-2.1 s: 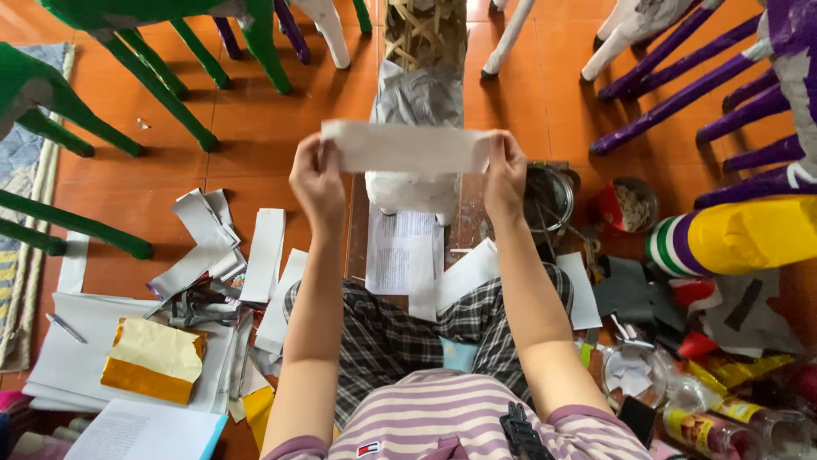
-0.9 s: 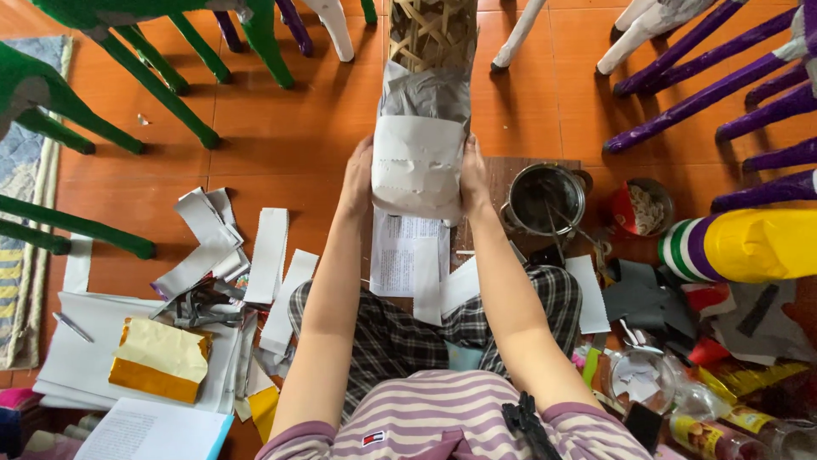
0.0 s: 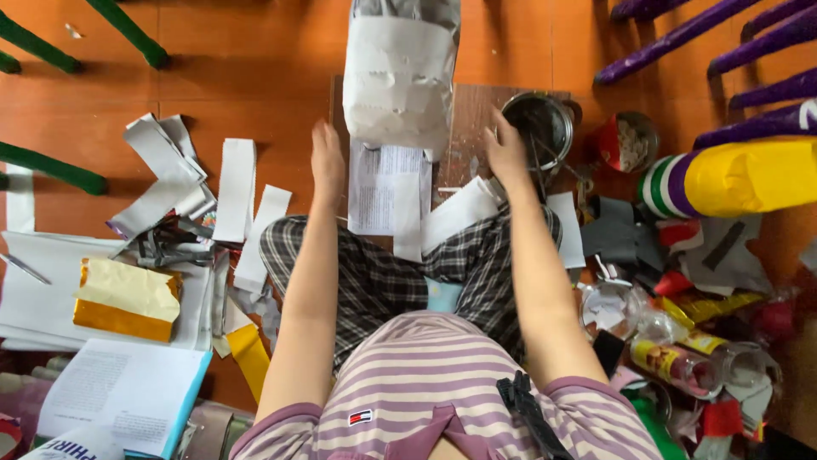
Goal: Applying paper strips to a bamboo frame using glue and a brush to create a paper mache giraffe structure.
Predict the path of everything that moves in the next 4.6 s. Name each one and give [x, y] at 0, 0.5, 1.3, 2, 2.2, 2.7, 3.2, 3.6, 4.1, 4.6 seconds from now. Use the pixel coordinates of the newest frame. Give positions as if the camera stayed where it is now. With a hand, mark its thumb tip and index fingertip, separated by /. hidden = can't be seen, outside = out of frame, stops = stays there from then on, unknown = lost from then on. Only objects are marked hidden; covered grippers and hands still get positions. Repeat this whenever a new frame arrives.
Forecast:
white paper strip: [407, 222] [414, 204] [395, 188] [400, 188] [398, 189] [400, 188] [398, 181] [403, 192] [410, 195] [410, 194]
thin wooden glue brush: [535, 156] [540, 149] [520, 152] [420, 189] [402, 175] [416, 243] [430, 245] [412, 173] [417, 168] [521, 167]
left hand: [332, 134]/[328, 123] [426, 244]/[407, 224] [401, 214]/[370, 198] [407, 208]/[384, 184] [403, 206]/[379, 196] [411, 232]/[404, 226] [396, 210]/[392, 213] [401, 213]/[397, 219] [404, 244]/[405, 229] [406, 219]/[407, 215]
right hand: [488, 129]/[499, 113] [539, 179]/[538, 167] [523, 187]/[511, 181] [446, 225]/[436, 208] [429, 209]/[418, 191] [440, 273]/[436, 260] [450, 273]/[446, 268] [426, 200]/[419, 188] [434, 198]/[428, 182] [526, 211]/[527, 194]

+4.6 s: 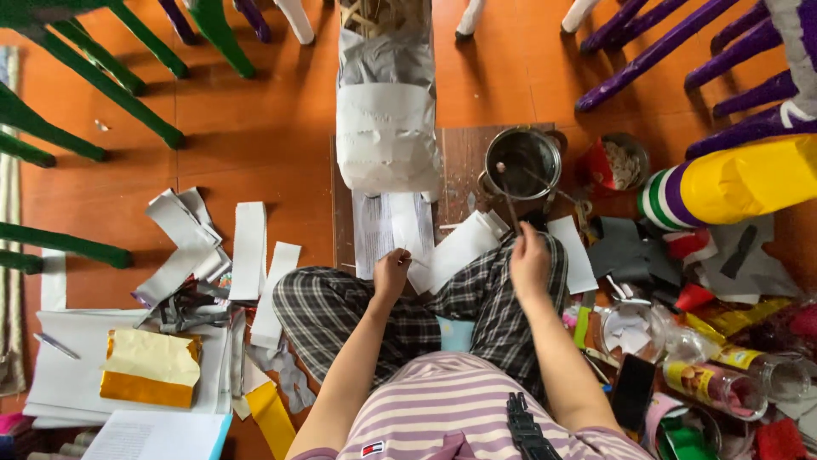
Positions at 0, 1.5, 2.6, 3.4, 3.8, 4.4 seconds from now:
white paper strip: [408, 236] [361, 83] [374, 75] stops
thin wooden glue brush: [509, 199] [519, 195] [519, 195] [519, 195] [519, 195] [512, 176]
left hand: [408, 261]/[409, 256] [318, 110]/[322, 84] [304, 89]/[303, 74] [331, 87]/[316, 64] [302, 89]/[312, 72] [396, 261]/[387, 250]
right hand: [520, 240]/[519, 224] [415, 70]/[424, 54] [441, 89]/[430, 67] [443, 92]/[437, 70] [415, 116]/[405, 103] [496, 198]/[501, 193]

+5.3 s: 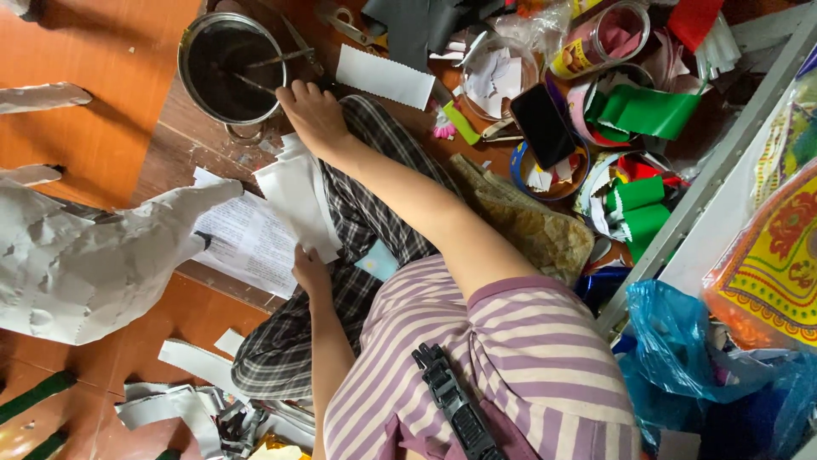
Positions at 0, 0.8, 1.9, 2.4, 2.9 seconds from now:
white paper strip: [301, 208] [315, 213] [288, 220] [272, 206] [267, 222]
thin wooden glue brush: [258, 86] [250, 129] [278, 130] [295, 231] [270, 250]
left hand: [307, 247]/[307, 256] [316, 242]/[308, 243] [297, 259]/[295, 258] [302, 224]/[302, 222] [305, 239]/[294, 248]
right hand: [285, 100]/[286, 96] [281, 177]/[276, 153] [291, 174]/[278, 173] [319, 249]/[307, 242] [294, 269]/[278, 266]

